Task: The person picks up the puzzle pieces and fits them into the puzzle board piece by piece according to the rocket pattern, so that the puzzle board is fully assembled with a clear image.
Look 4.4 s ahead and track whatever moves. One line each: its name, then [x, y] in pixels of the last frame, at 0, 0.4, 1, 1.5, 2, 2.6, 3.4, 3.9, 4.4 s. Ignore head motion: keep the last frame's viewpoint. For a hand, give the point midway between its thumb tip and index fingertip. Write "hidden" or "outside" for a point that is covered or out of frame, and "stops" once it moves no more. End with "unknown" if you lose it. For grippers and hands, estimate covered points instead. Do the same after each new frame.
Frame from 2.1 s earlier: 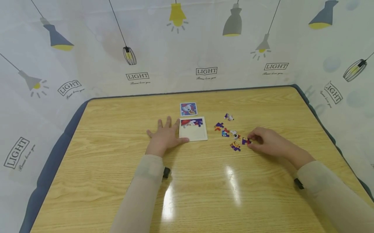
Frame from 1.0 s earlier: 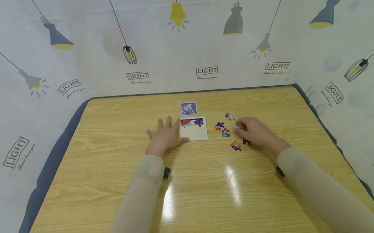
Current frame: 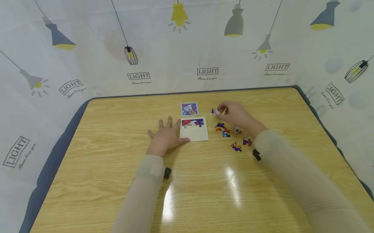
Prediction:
white and purple puzzle piece: [215, 113] [192, 122] [186, 128] stops
right hand: [216, 115] [193, 123] [188, 129] [187, 129] [191, 123] [216, 112] [234, 129] stops

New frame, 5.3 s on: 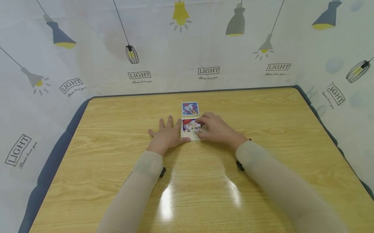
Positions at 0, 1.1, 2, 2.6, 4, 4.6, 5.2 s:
right hand: [197, 127] [193, 128] [194, 127] [202, 140] [240, 140] [241, 139] [244, 130]

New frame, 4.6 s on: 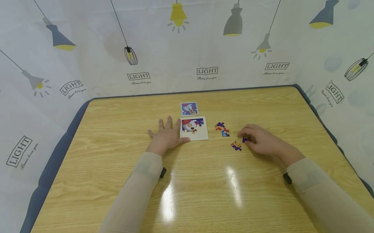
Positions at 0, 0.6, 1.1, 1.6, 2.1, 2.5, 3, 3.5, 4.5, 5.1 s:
purple and red puzzle piece: [246, 139] [249, 139] [250, 138] [248, 137] [246, 139] [247, 138] [247, 139] [245, 136] [203, 126] [201, 127]
right hand: [240, 138] [243, 130] [246, 131] [244, 136] [242, 132] [245, 131] [245, 136] [245, 135] [203, 127] [201, 128]

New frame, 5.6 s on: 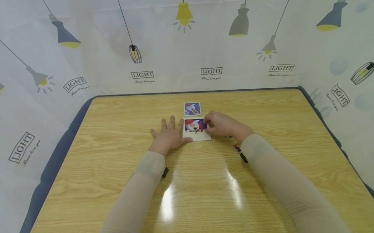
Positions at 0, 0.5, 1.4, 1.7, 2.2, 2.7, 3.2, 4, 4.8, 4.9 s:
purple and orange puzzle piece: [223, 127] [223, 127] [223, 127] [223, 127] [223, 127] [223, 127] [223, 127] [215, 126] stops
right hand: [203, 128] [201, 128] [201, 128] [202, 127] [218, 114] [225, 126] [228, 131] [216, 124] [225, 134] [224, 134]

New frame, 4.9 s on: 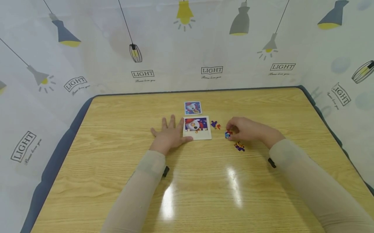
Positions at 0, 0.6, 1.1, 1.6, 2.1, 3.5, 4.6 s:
light blue and red puzzle piece: [228, 135] [196, 128] [189, 133] stops
right hand: [224, 133] [196, 128] [189, 133] [188, 133] [189, 133] [228, 132] [214, 125]

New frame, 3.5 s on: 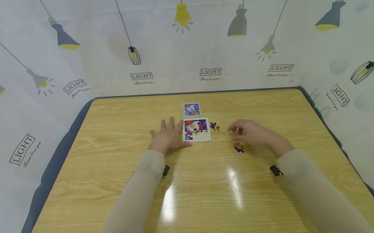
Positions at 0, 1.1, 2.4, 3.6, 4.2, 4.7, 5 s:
purple and orange puzzle piece: [214, 127] [214, 126] [213, 122] [198, 134] stops
right hand: [227, 133] [213, 127] [213, 124] [197, 133] [198, 134] [198, 134] [201, 132]

